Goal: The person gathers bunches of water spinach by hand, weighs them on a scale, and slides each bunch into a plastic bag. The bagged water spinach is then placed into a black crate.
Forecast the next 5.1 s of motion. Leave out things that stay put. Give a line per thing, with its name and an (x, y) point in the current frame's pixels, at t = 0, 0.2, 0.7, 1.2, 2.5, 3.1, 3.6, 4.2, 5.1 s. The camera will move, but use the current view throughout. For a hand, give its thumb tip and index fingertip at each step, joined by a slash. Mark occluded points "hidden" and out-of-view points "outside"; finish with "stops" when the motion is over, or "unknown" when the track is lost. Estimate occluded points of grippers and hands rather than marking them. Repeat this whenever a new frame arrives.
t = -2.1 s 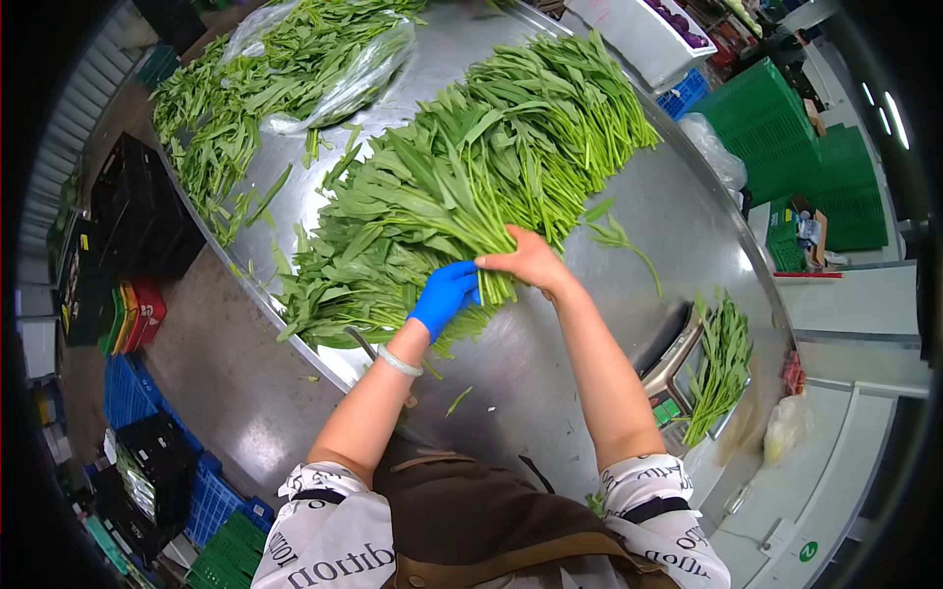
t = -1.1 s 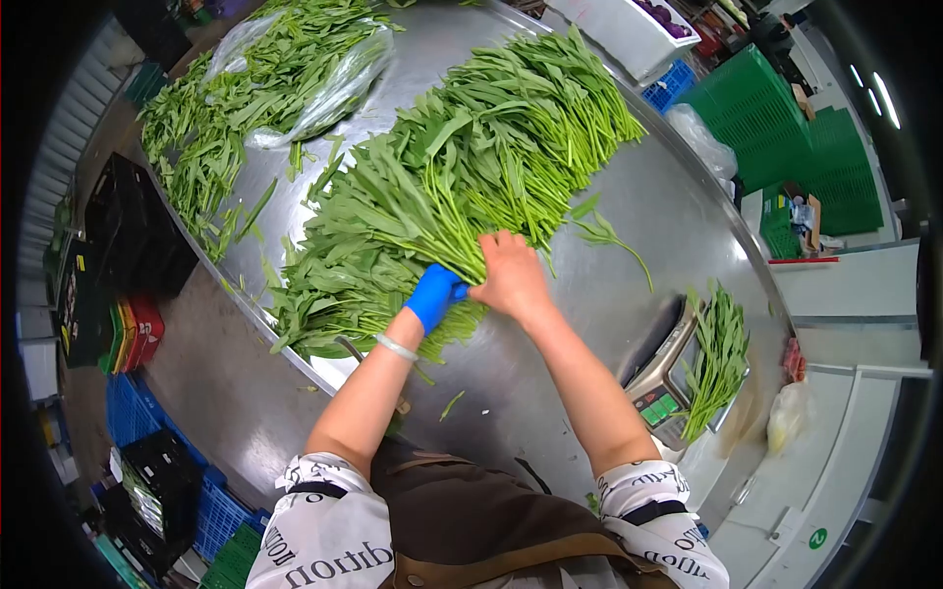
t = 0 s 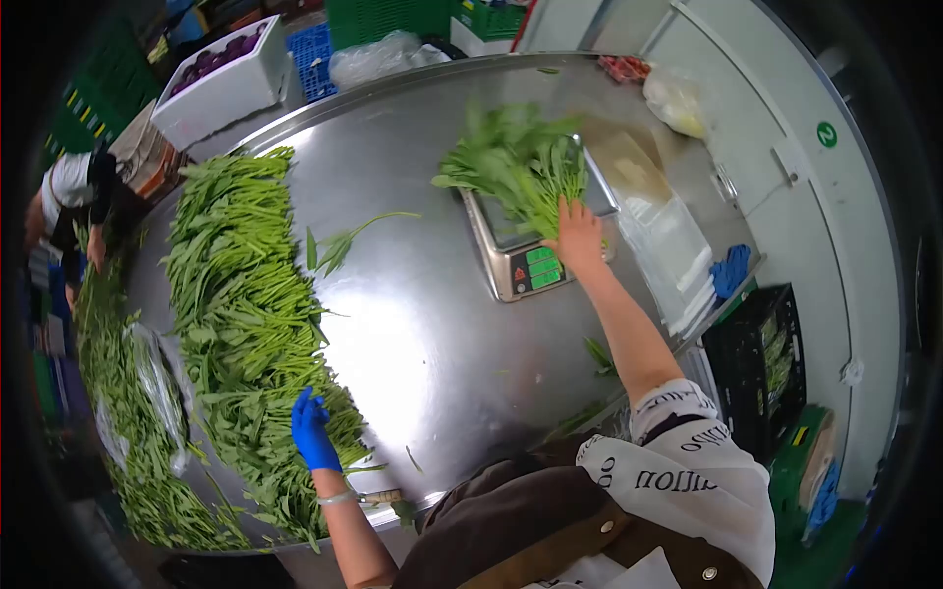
left hand: (311, 403)/(308, 389) (352, 414)/(351, 402) (436, 408)/(446, 401) (513, 310)/(507, 298) (546, 223)/(516, 205) (541, 407)/(514, 396) (547, 425)/(528, 417) (543, 431)/(531, 420) (532, 427)/(518, 415)
right hand: (549, 235)/(570, 194) (551, 245)/(578, 200) (620, 342)/(628, 318) (655, 277)/(656, 260) (638, 302)/(634, 284) (638, 367)/(631, 358) (613, 397)/(602, 392) (618, 400)/(613, 390) (751, 575)/outside

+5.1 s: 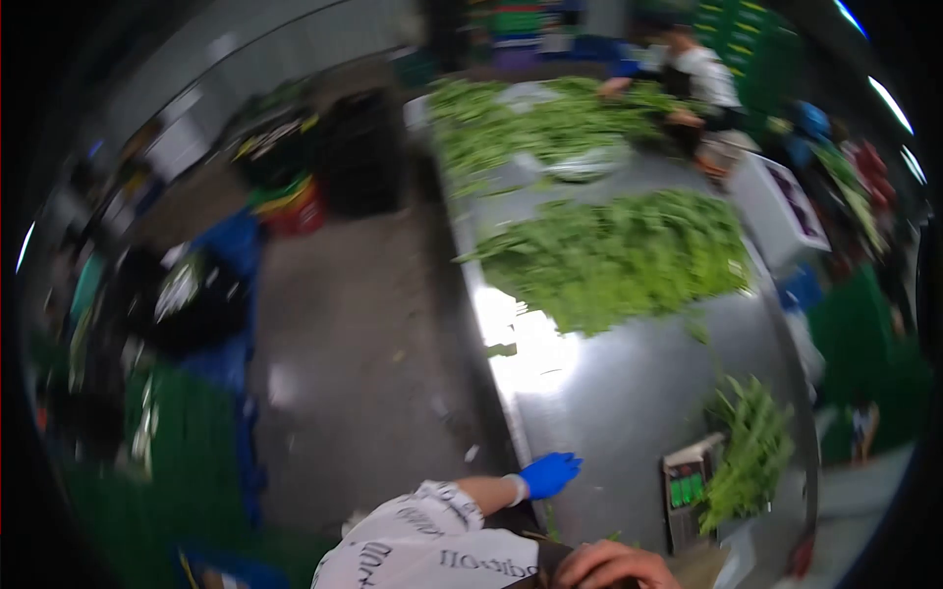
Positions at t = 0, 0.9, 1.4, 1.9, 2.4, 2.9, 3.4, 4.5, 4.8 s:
bunch of water spinach: (746, 454) (746, 454) (746, 454) (746, 454) (751, 452) (754, 453) (751, 464) (664, 545) (650, 566)
loose water spinach leaf: hidden hidden hidden hidden hidden (698, 427) (784, 510) stops
left hand: (563, 477)/(577, 466) (565, 476)/(578, 465) (701, 460)/(709, 448) (731, 457)/(728, 454) (716, 478)/(717, 471) (723, 485)/(721, 475) (733, 457)/(729, 446) (566, 480)/(576, 461) (584, 505)/(592, 487)
right hand: outside/(585, 588) outside (729, 555)/(730, 545) (742, 504)/(747, 500) (740, 466)/(739, 467) (760, 463)/(761, 460) (762, 512)/(750, 515) outside/(689, 586) outside

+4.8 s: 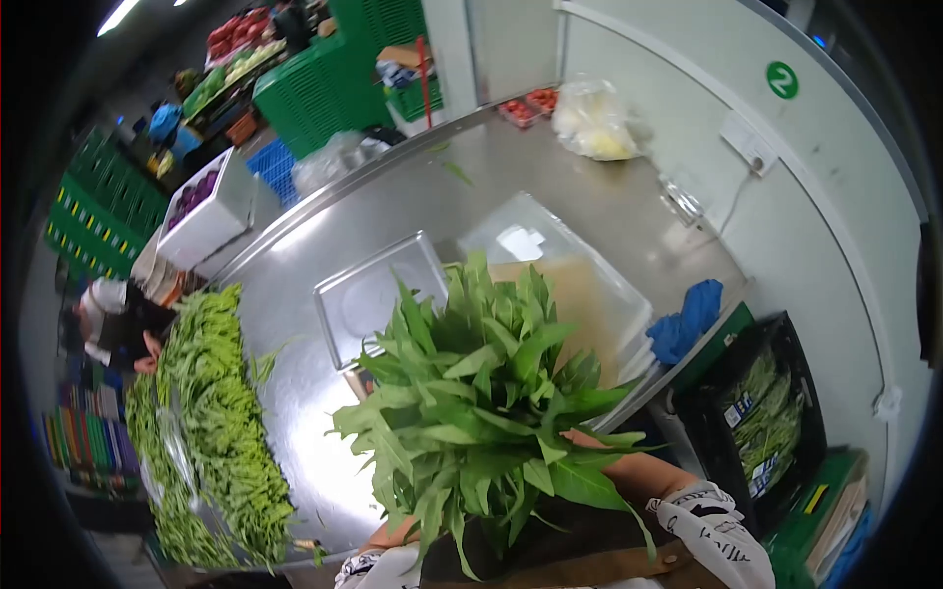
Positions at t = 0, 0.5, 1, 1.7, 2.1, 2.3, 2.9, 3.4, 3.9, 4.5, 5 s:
bunch of water spinach: (479, 405) (545, 298) (543, 310) (545, 309) (569, 366) (565, 373) (573, 390) (683, 424) (661, 418) (655, 430) (646, 418)
tan plastic wrapping sheet: (567, 309) (567, 309) (567, 309) (541, 358) (541, 375) (541, 381) (557, 397) (672, 421) (646, 416) (642, 430) (631, 416)
clear plastic bag with label: hidden hidden hidden hidden (559, 282) (559, 282) (559, 282) (559, 282) (561, 287) (564, 314) (562, 295)
left hand: (424, 482)/(407, 474) (549, 349)/(536, 334) (528, 344)/(506, 342) (509, 351)/(504, 347) (516, 404)/(515, 383) (533, 425)/(517, 386) (513, 403)/(499, 372) (599, 334)/(599, 330) (586, 336)/(586, 333) (584, 352)/(588, 346) (573, 328)/(575, 320)
right hand: (539, 440)/(533, 415) (557, 369)/(567, 346) (570, 352)/(579, 331) (596, 340)/(594, 337) (534, 413)/(538, 407) (539, 420)/(541, 411) (560, 405)/(537, 380) (697, 417)/(678, 410) (674, 405)/(652, 410) (662, 410)/(646, 422) (654, 386)/(636, 403)

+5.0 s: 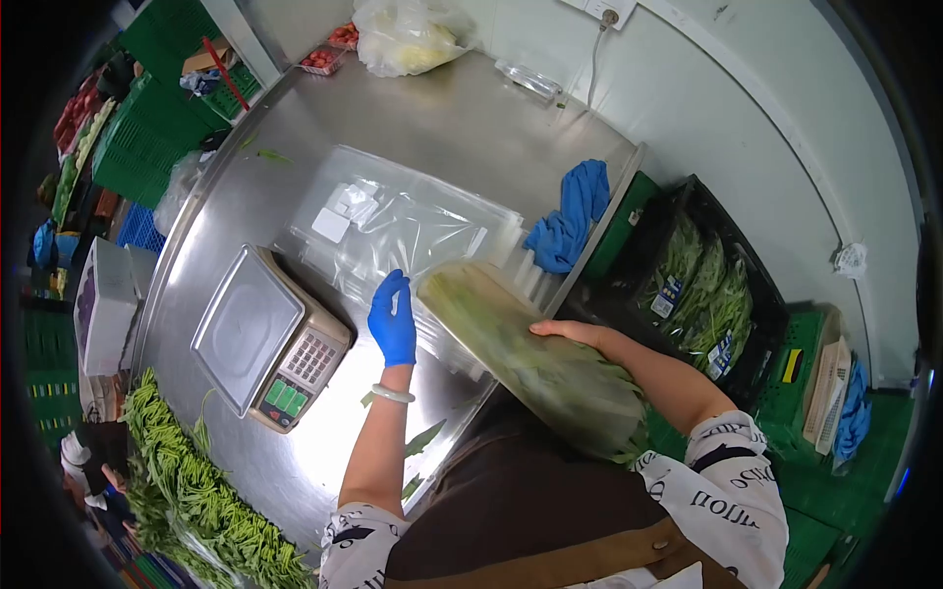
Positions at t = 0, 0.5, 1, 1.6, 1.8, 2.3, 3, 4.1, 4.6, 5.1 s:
bunch of water spinach: (536, 365) (557, 371) (554, 386) (529, 382) (504, 378) (430, 385) (422, 412) (382, 465) (398, 427) (398, 502)
tan plastic wrapping sheet: (528, 356) (556, 358) (550, 374) (514, 364) (486, 357) (391, 342) (404, 365) (440, 341) (471, 307) (629, 6)
clear plastic bag with label: (401, 247) (399, 272) (419, 285) (424, 273) (426, 273) (412, 337) (409, 383) (409, 431) (426, 393) (433, 445)
left hand: (411, 291)/(409, 280) (432, 308)/(429, 300) (474, 328)/(474, 317) (474, 321)/(477, 310) (460, 321)/(449, 300) (392, 400)/(418, 380) (398, 458)/(422, 442) (344, 495)/(354, 496) (376, 482)/(389, 482) (369, 528)/(385, 539)
right hand: (530, 329)/(519, 350) (553, 338)/(540, 352) (547, 354)/(534, 370) (508, 335)/(493, 354) (488, 326)/(470, 342) (457, 394)/(448, 359) (472, 444)/(480, 432) (452, 443)/(466, 430) (405, 492)/(419, 492) unknown

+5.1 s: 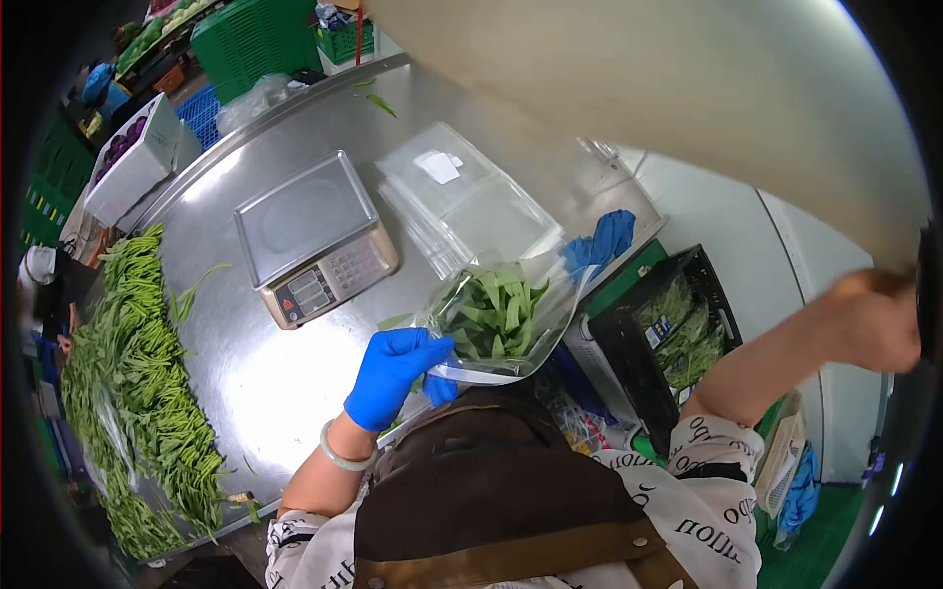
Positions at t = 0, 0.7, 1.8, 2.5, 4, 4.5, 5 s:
bunch of water spinach: (491, 312) (592, 369) (505, 371) (478, 366) (499, 363) (644, 364) (738, 380)
tan plastic wrapping sheet: (693, 103) (477, 172) stops
clear plastic bag with label: (497, 317) (594, 379) (512, 385) (482, 383) (497, 370) (644, 364) (738, 380)
left hand: (441, 343)/(446, 364) (391, 366)/(411, 354) (474, 454)/(478, 446) (447, 456)/(443, 442) (423, 406)/(435, 402) (485, 368)/(488, 341) (695, 369)/(688, 353)
right hand: (881, 239)/(896, 217) (596, 292)/(598, 284) (518, 455)/(515, 448) (596, 462)/(590, 455) (523, 400)/(517, 387) (674, 348)/(680, 324) (705, 408)/(702, 395)

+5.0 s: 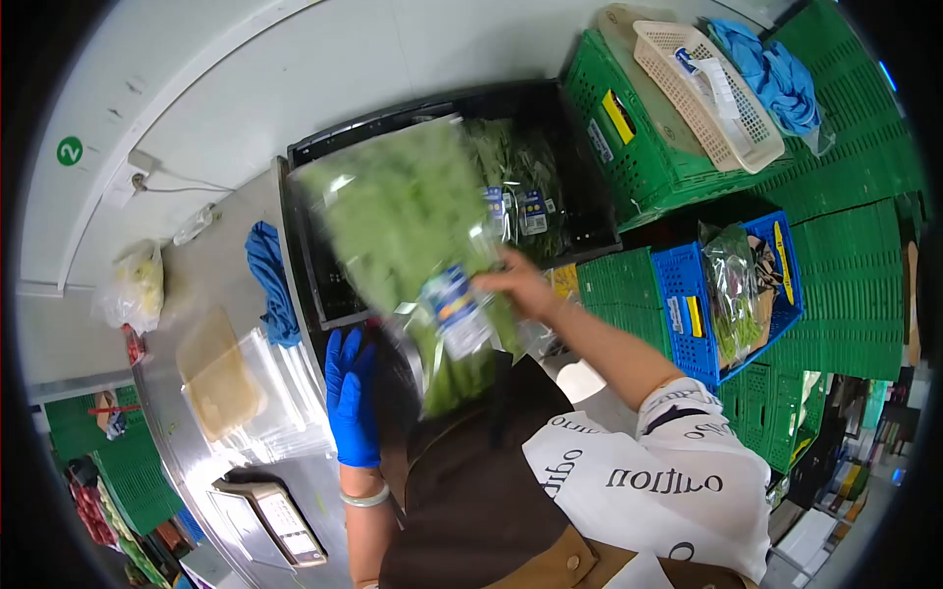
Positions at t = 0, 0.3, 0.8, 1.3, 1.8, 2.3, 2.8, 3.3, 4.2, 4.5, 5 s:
bunch of water spinach: (420, 250) (526, 177) (503, 177) (458, 287) hidden hidden hidden hidden hidden hidden hidden
clear plastic bag with label: (420, 250) (526, 177) (503, 177) (458, 287) hidden hidden hidden hidden hidden hidden hidden
left hand: (347, 376)/(343, 340) (385, 376)/(383, 358) (398, 426)/(398, 415) (409, 506)/(408, 499) outside outside outside outside outside outside outside
right hand: (476, 286)/(468, 257) (556, 189)/(558, 181) (495, 181)/(513, 151) (367, 373)/(348, 361) (395, 582)/(391, 583) outside outside outside outside outside outside

